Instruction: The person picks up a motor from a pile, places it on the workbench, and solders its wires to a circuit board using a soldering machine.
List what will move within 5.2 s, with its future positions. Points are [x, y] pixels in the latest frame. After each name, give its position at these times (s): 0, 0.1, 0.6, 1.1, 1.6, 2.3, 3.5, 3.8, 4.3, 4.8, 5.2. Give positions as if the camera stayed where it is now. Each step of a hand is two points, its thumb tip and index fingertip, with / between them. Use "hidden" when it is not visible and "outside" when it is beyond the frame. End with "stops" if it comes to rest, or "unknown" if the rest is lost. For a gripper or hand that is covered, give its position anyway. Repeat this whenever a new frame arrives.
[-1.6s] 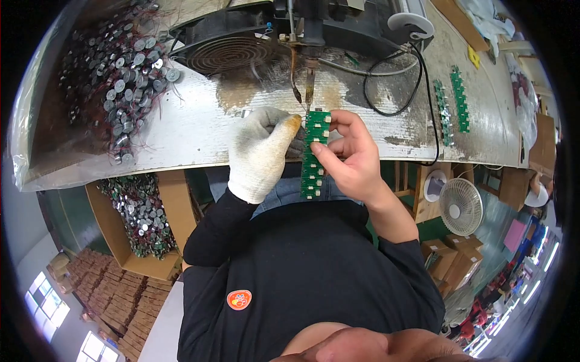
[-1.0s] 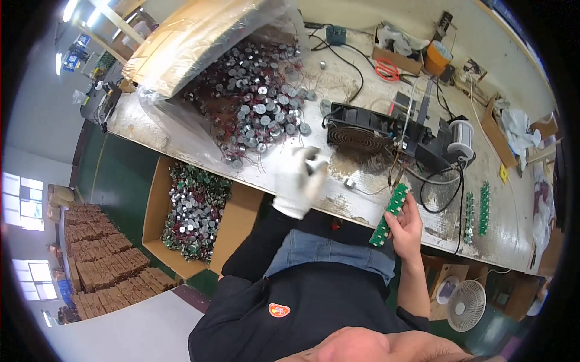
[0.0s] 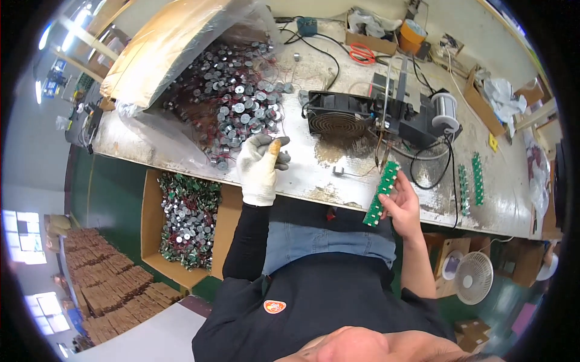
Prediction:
left hand: [278, 141]/[271, 139] [289, 149]/[281, 145] [348, 184]/[349, 183] [364, 180]/[363, 184] [365, 177]/[362, 182] [361, 180]/[359, 181] [364, 177]/[362, 179] [364, 176]/[363, 177] [365, 176]/[364, 178] [362, 179]/[359, 182] [352, 179]/[349, 176]
right hand: [383, 196]/[393, 169] [382, 197]/[393, 168] [377, 201]/[389, 170] stops

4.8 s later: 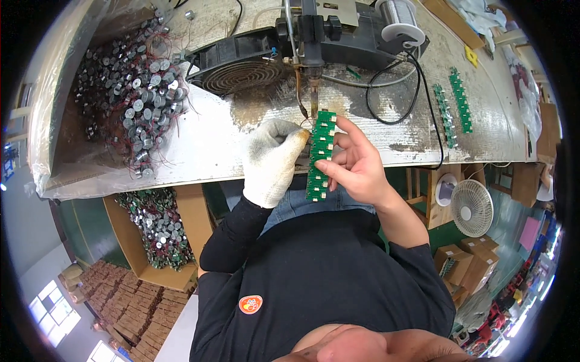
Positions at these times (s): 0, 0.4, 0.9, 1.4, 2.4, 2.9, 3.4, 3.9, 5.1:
green circuit board strip: [327, 153] [330, 152] [339, 136] [336, 132] [322, 137] [329, 142] [326, 140] [325, 143] [322, 136]
left hand: [300, 133]/[300, 136] [288, 136]/[285, 132] [189, 115]/[176, 111] [181, 99]/[176, 99] [195, 140]/[201, 132] [216, 131]/[219, 120] [275, 147]/[279, 140] [297, 140]/[303, 146] [287, 131]/[298, 132]

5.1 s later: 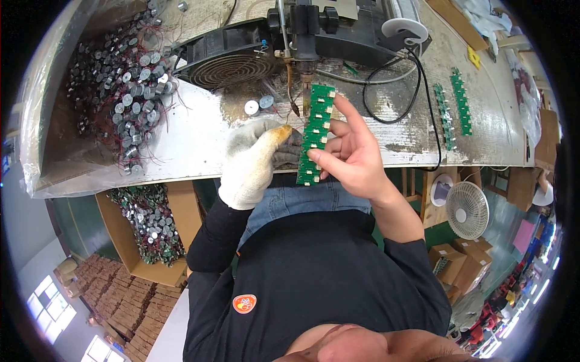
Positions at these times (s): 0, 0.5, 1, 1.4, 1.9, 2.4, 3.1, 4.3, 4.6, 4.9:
green circuit board strip: [316, 134] [316, 140] [318, 139] [317, 140] [315, 138] [316, 139] [319, 140] [327, 122] stops
left hand: [279, 128]/[291, 129] [283, 135]/[286, 131] [295, 134]/[299, 134] [297, 136]/[298, 136] [297, 131]/[297, 132] [297, 132]/[298, 132] [299, 134]/[300, 135] [190, 104]/[190, 98] [199, 113]/[196, 105] [249, 142]/[251, 131]
right hand: [316, 156]/[332, 94] [318, 161]/[331, 101] [318, 161]/[332, 101] [318, 161]/[330, 101] [317, 160]/[331, 97] [317, 158]/[330, 99] [319, 160]/[333, 101] [325, 137]/[344, 89] [324, 141]/[343, 89] [324, 144]/[343, 90]

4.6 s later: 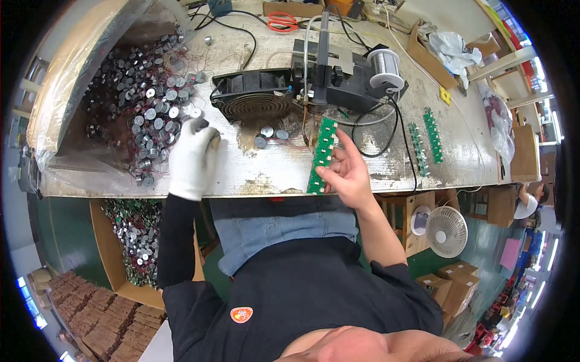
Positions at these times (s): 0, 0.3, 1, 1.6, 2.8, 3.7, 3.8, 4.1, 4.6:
left hand: [215, 140]/[214, 132] [261, 168]/[261, 160] [294, 168]/[291, 166] [301, 161]/[300, 164] [299, 158]/[300, 161] [299, 160]/[299, 163] [299, 159]/[299, 163] [300, 159]/[301, 162] [277, 173]/[267, 148]
right hand: [320, 171]/[335, 130] [320, 173]/[335, 131] [316, 186]/[328, 140] [318, 183]/[331, 136] [317, 182]/[331, 136] [317, 185]/[330, 139] [317, 185]/[330, 139] [317, 184]/[330, 139] [322, 174]/[337, 133]

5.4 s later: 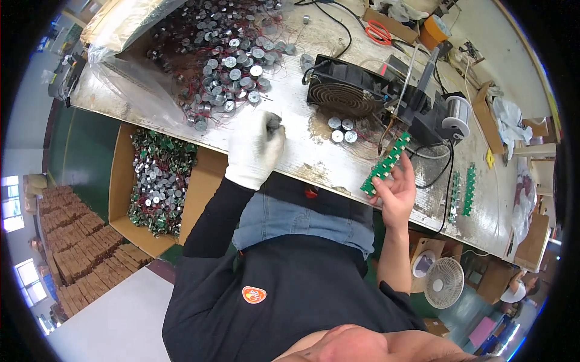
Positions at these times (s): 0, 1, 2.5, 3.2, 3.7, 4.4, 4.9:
small silver motor with wires: [271, 129] hidden hidden hidden hidden [323, 147] [323, 147]
small silver motor with wires: [254, 97] [254, 97] [254, 97] [254, 97] [254, 97] [257, 97] [258, 133]
left hand: [280, 127]/[275, 122] [350, 163]/[347, 168] [358, 163]/[359, 163] [362, 164]/[358, 166] [361, 167]/[358, 168] [269, 104]/[251, 94] [269, 134]/[256, 124]
right hand: [377, 180]/[399, 152] [371, 187]/[391, 153] [373, 187]/[390, 156] [374, 186]/[392, 155] [370, 187]/[387, 156] [375, 183]/[392, 157] [375, 182]/[393, 155]

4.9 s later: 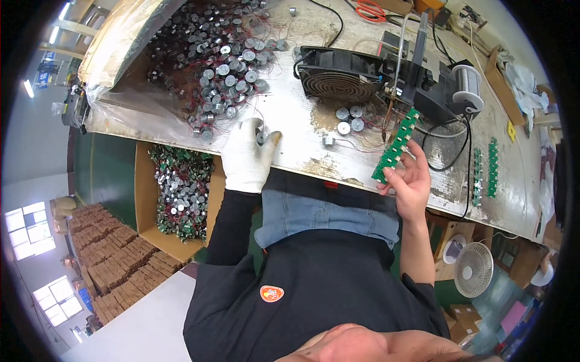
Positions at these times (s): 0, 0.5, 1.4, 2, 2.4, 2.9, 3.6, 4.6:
green circuit board strip: [397, 146] [396, 146] [392, 140] [399, 132] [399, 134] [398, 137] [398, 140] [399, 133]
small silver motor with wires: [261, 136] [277, 138] hidden hidden hidden hidden hidden [336, 135]
left hand: [274, 134]/[259, 127] [274, 122]/[267, 119] [363, 161]/[362, 161] [368, 155]/[369, 159] [364, 155]/[367, 158] [368, 153]/[368, 155] [367, 156]/[368, 161] [259, 102]/[251, 97]
right hand: [388, 170]/[404, 139] [388, 172]/[405, 140] [384, 170]/[399, 134] [390, 164]/[408, 128] [389, 165]/[406, 129] [388, 168]/[406, 132] [387, 172]/[405, 136] [391, 160]/[408, 130]

